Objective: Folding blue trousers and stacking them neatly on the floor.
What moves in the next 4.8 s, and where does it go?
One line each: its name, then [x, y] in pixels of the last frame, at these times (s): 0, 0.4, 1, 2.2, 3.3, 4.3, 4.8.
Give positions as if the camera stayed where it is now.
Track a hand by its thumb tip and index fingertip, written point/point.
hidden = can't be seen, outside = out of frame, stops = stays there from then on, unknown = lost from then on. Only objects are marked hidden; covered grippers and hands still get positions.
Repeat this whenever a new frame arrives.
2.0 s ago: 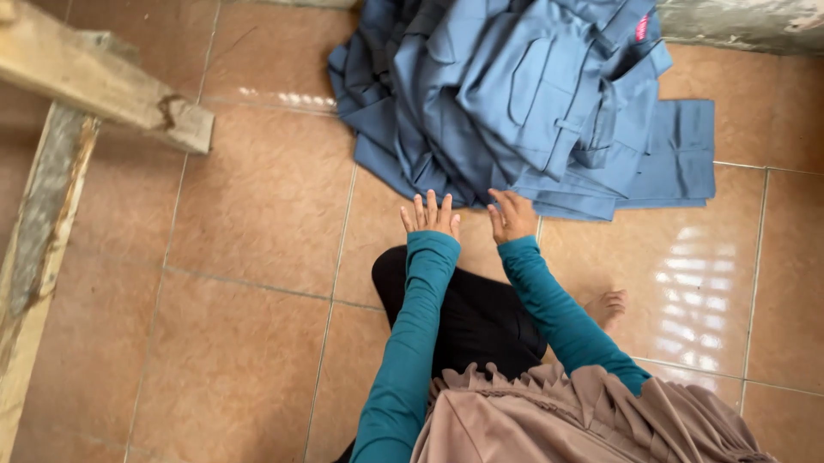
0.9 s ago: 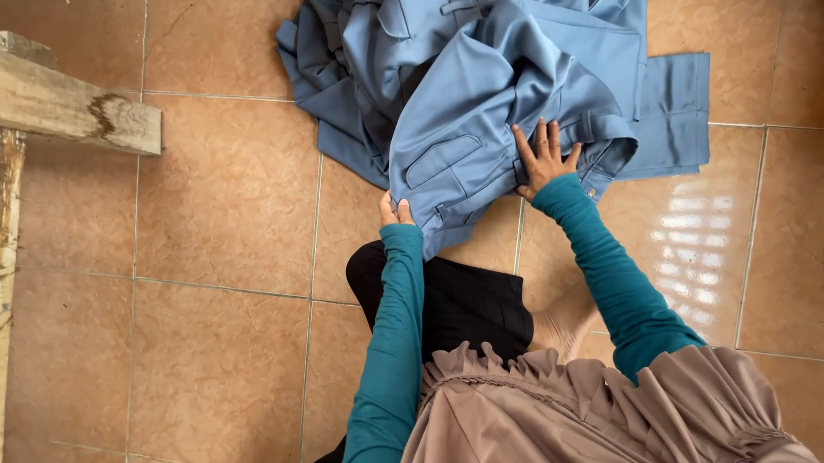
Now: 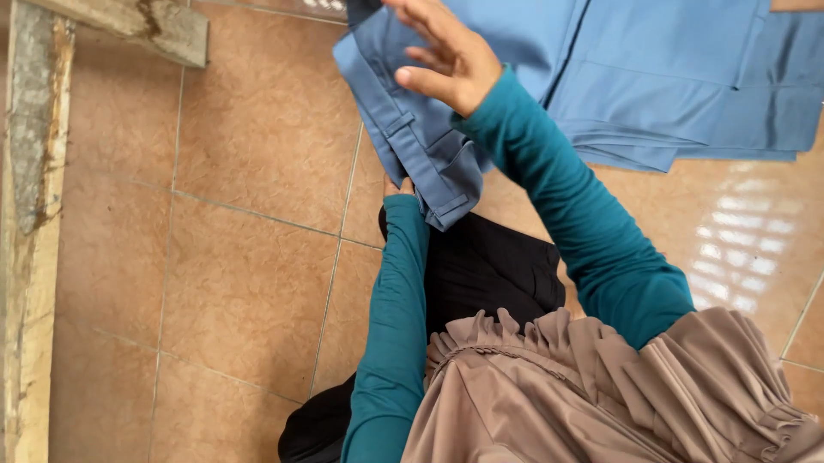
blue trousers: [547, 58] [517, 83] [509, 98] [385, 147] [300, 270] [251, 361] [256, 361]
left hand: [414, 168]/[398, 152] [401, 169]/[399, 153] [365, 171]/[399, 149] [306, 263]/[284, 256] [296, 298]/[271, 297] [274, 381]/[256, 398] [286, 314]/[263, 319]
right hand: [400, 77]/[398, 2] [445, 201]/[446, 181] [418, 202]/[418, 184] [349, 214]/[333, 191] [359, 206]/[335, 200] [376, 193]/[355, 176] [382, 174]/[366, 156]

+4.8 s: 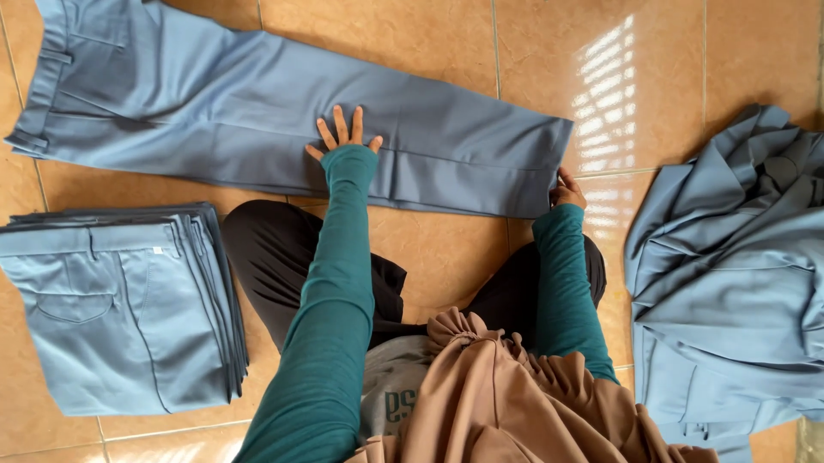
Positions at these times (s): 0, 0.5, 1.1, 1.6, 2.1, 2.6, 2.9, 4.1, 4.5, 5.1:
left hand: [376, 138]/[356, 109] [389, 197]/[386, 187] [379, 174]/[375, 175] [381, 183]/[377, 187] [398, 184]/[394, 174] [419, 134]/[413, 107] [417, 123]/[404, 94] [433, 109]/[421, 80] [437, 115]/[429, 85] [399, 142]/[383, 115]
right hand: [551, 192]/[560, 169] [538, 188]/[555, 176] [531, 204]/[549, 176] [555, 190]/[581, 160] [546, 174]/[565, 159] [457, 144]/[465, 118] [547, 132]/[562, 112] [548, 148]/[575, 155] [539, 174]/[564, 182] [522, 155]/[539, 137]

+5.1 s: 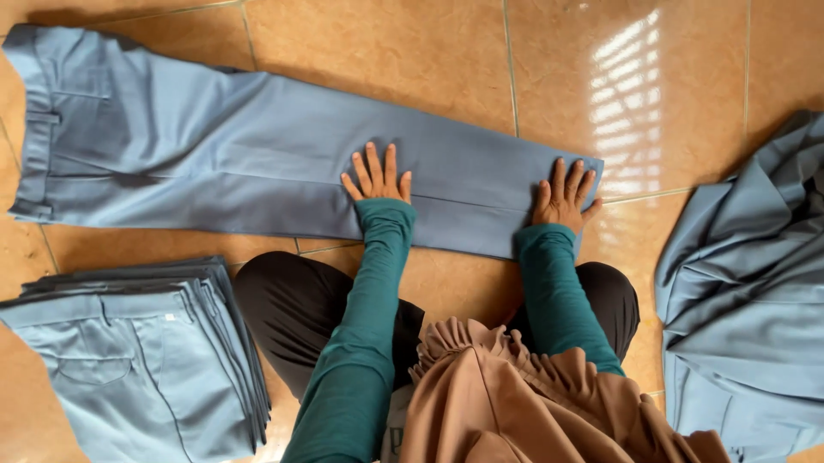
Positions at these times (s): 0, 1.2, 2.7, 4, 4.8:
blue trousers: [296, 157] [367, 192] [342, 177] [348, 177] [408, 156]
left hand: [409, 175]/[391, 147] [476, 284]/[488, 246] [375, 213]/[359, 183] [388, 198]/[366, 175] [445, 210]/[440, 191]
right hand: [543, 183]/[560, 161] [672, 258]/[671, 249] [459, 256]/[459, 235] [510, 201]/[525, 176] [542, 202]/[565, 178]

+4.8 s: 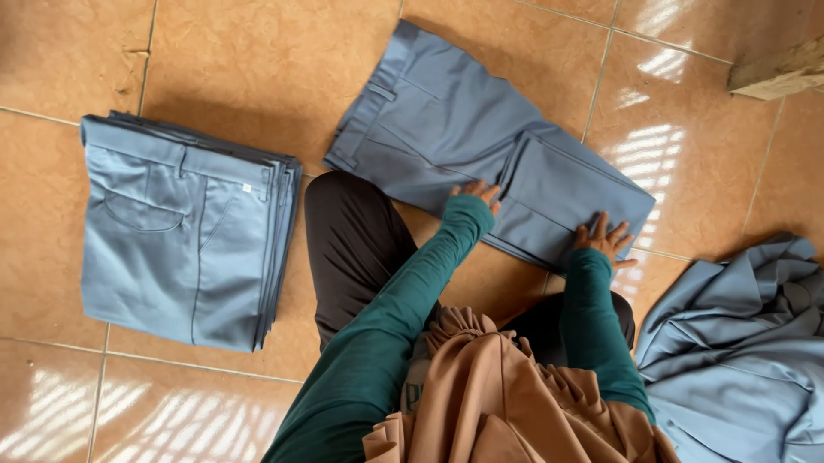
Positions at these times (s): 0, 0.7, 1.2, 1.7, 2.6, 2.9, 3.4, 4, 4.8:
blue trousers: [483, 148] [494, 150] [478, 146] [482, 155] [479, 158] [475, 156] [472, 158] [516, 172] [489, 169]
left hand: [499, 202]/[499, 187] [361, 137]/[356, 120] [348, 115]/[328, 93] [375, 40]/[356, 41] [489, 209]/[477, 197] [487, 206]/[475, 201] [470, 198]/[477, 186] [485, 250]/[498, 225] [486, 279]/[477, 267]
right hand: [581, 226]/[606, 213] [483, 204]/[496, 177] [473, 205]/[480, 175] [477, 201]/[484, 172] [562, 214]/[570, 198] [576, 238]/[584, 228] [585, 244]/[613, 238] [645, 279]/[663, 265] [491, 242]/[502, 212]

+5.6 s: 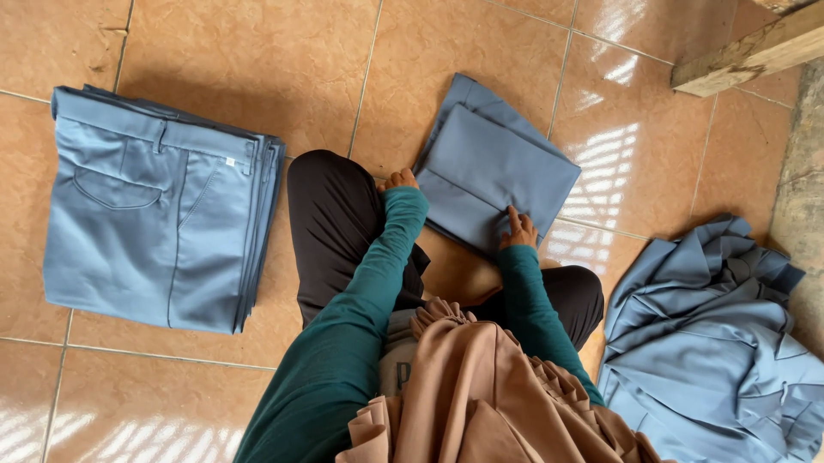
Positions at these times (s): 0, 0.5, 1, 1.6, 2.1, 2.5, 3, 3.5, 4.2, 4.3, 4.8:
blue trousers: [492, 167] [490, 170] [476, 169] [475, 168] [475, 168] [475, 168] [475, 168] [473, 171] [458, 184] [453, 185] [455, 173]
left hand: [412, 180]/[408, 181] [452, 181]/[448, 156] [443, 178]/[440, 150] [442, 173]/[440, 147] [442, 174]/[440, 149] [445, 173]/[442, 148] [444, 176]/[442, 151] [419, 181]/[391, 144] [433, 186]/[401, 174] [441, 181]/[405, 166] [509, 196]/[506, 173]
right hand: [504, 234]/[511, 206] [467, 199]/[473, 179] [506, 198]/[523, 183] [495, 151]/[512, 128] [445, 165]/[454, 136] [497, 152]/[518, 133] [503, 213]/[519, 197] [506, 208]/[520, 193] [488, 260]/[496, 217] [485, 255]/[485, 218] [474, 248]/[490, 242]

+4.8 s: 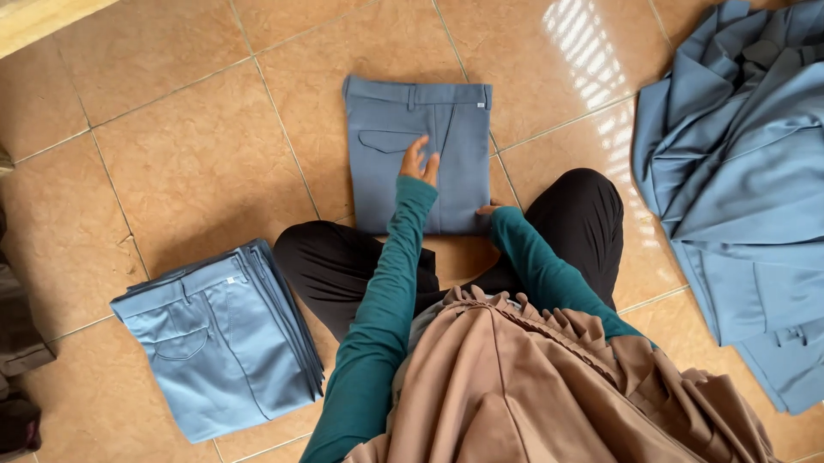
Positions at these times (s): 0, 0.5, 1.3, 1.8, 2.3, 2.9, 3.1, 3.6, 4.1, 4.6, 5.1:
blue trousers: [420, 157] [418, 142] [427, 136] [437, 143] [402, 141] [200, 307] [239, 331] [223, 339] stops
left hand: [436, 154]/[423, 137] [451, 207]/[444, 182] [376, 167]/[350, 155] [391, 157]/[376, 166] [346, 141]/[333, 144] [156, 340]/[146, 347] [210, 360]/[201, 373] [192, 357]/[144, 380] [237, 279]/[209, 278] [236, 254]/[209, 247] [267, 201]/[243, 190]
right hand: [477, 207]/[492, 192] [447, 191]/[452, 165] [457, 184]/[456, 159] [473, 153]/[489, 146] [428, 132]/[442, 120] [251, 306]/[254, 269] [284, 329]/[296, 293] [289, 298]/[292, 268] [235, 271]/[219, 254] [234, 244]/[222, 218] [281, 191]/[281, 164]

